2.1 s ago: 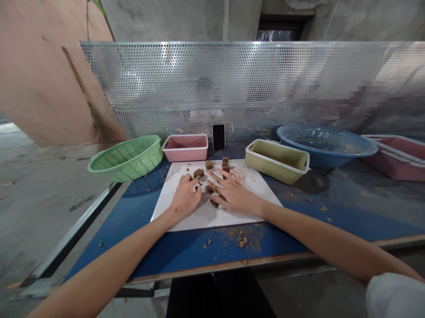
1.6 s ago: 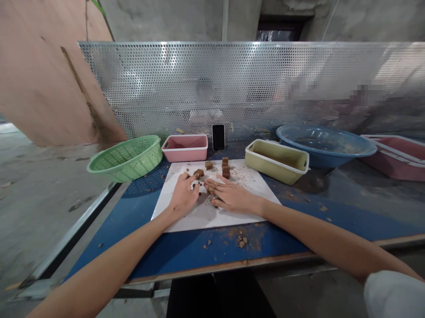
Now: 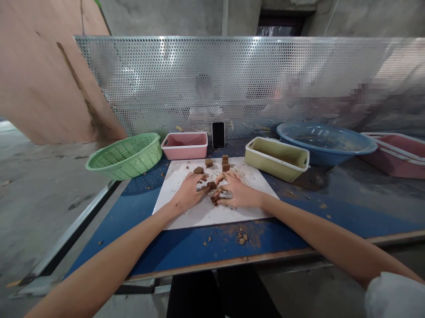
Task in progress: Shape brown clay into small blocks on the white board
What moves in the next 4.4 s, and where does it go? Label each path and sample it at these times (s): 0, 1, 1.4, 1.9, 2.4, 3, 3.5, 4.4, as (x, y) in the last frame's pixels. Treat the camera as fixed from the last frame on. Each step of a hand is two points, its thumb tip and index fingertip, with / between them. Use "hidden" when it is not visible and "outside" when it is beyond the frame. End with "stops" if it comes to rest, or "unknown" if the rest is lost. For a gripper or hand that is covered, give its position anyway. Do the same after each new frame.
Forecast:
handful of brown clay pieces: (213, 190) (213, 185) (211, 183) (204, 179) (180, 165) (210, 185) stops
left hand: (209, 187)/(209, 179) (211, 181)/(214, 179) (220, 188)/(217, 181) (220, 184)/(216, 181) (194, 164)/(191, 162) (217, 181)/(211, 181) (214, 182)/(211, 183) (216, 180)/(206, 183)
right hand: (216, 202)/(218, 199) (218, 189)/(219, 187) (219, 186)/(220, 185) (219, 183)/(220, 183) (221, 177)/(219, 174) (217, 187)/(216, 181) (215, 191)/(209, 179) (216, 190)/(216, 188)

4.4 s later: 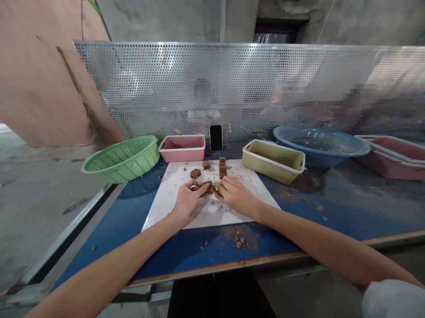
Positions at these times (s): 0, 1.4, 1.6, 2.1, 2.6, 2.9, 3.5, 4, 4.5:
handful of brown clay pieces: (206, 188) (194, 184) (195, 184) (194, 185) (194, 185) (194, 185) (174, 170) (175, 181) (174, 182)
left hand: (213, 183)/(204, 185) (198, 183)/(200, 184) (201, 185)/(203, 183) (199, 183)/(203, 184) (199, 183)/(203, 184) (199, 183)/(203, 183) (177, 170)/(181, 165) (171, 167)/(180, 165) (175, 171)/(178, 166)
right hand: (213, 192)/(213, 191) (218, 183)/(216, 187) (218, 181)/(216, 184) (217, 184)/(214, 179) (218, 184)/(217, 187) (217, 184)/(220, 193) (190, 205)/(200, 188) (186, 186)/(189, 183) (176, 176)/(175, 171)

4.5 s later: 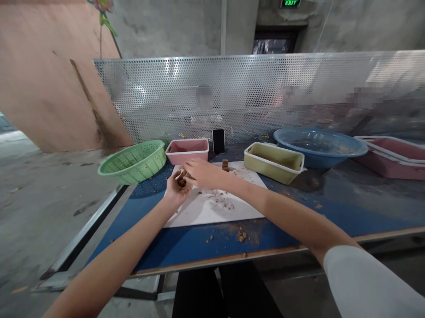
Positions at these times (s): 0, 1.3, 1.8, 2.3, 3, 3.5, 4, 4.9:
left hand: (182, 172)/(185, 167) (175, 172)/(180, 165) (179, 173)/(177, 171) (178, 173)/(179, 166) (183, 173)/(184, 171) (184, 171)/(189, 169) unknown
right hand: (184, 176)/(183, 171) (201, 186)/(202, 185) (179, 177)/(183, 178) (199, 193)/(200, 190) (185, 184)/(184, 187) (185, 188)/(185, 186) (194, 189)/(185, 189) (194, 180)/(192, 170)

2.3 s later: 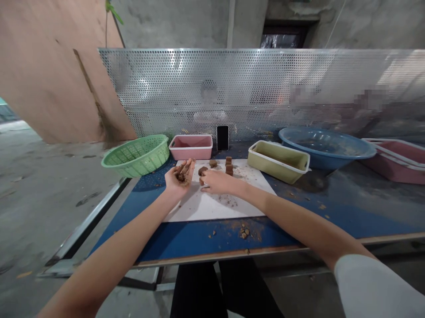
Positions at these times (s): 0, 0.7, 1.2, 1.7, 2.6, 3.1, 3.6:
handful of brown clay pieces: (181, 177) (187, 180) (188, 181) (189, 180) (189, 179) (194, 180) (211, 186)
left hand: (181, 168)/(182, 161) (186, 168)/(187, 166) (187, 167)/(192, 164) unknown
right hand: (201, 189)/(203, 186) (188, 179)/(186, 182) (187, 183)/(188, 181) (197, 185)/(187, 184) (197, 175)/(195, 165) (211, 167)/(207, 164) (205, 156)/(190, 153)

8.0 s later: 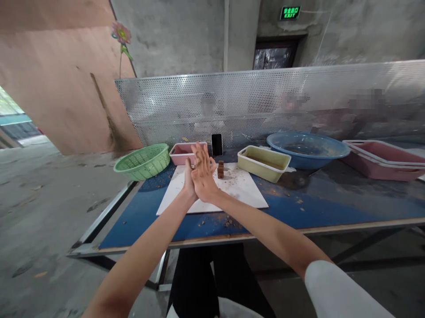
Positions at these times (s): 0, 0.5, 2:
left hand: (190, 157)/(202, 148) (197, 170)/(201, 167) (195, 170)/(205, 166)

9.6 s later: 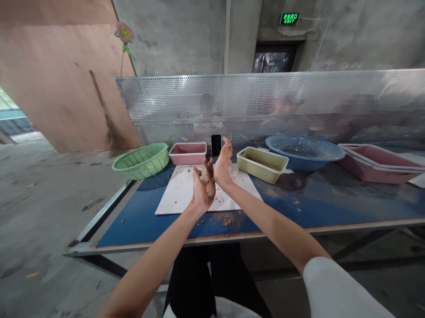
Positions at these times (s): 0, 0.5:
right hand: (224, 149)/(221, 139) (218, 156)/(215, 145)

